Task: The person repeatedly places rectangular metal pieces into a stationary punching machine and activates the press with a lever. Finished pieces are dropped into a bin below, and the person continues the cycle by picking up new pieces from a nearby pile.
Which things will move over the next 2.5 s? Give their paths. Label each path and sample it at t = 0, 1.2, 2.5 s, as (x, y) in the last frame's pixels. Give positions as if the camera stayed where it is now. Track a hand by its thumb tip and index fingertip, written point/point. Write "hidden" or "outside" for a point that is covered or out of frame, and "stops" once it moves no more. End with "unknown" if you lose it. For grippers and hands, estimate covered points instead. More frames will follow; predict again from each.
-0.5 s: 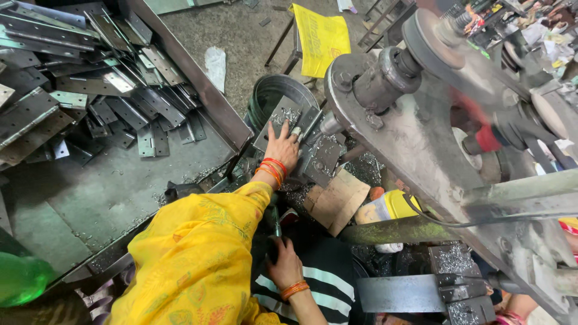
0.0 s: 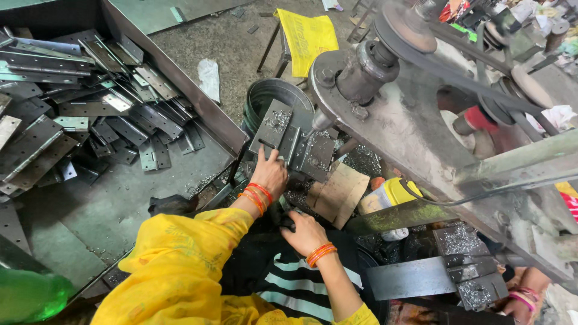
dark metal hinge plate: (293, 150) (304, 165) (292, 147)
machine lever with black handle: (291, 224) (304, 236) (282, 243)
left hand: (281, 182)/(277, 175) (291, 148)/(291, 138) (281, 170)/(283, 158)
right hand: (282, 230)/(287, 216) (316, 179)/(319, 174) (275, 248)/(277, 229)

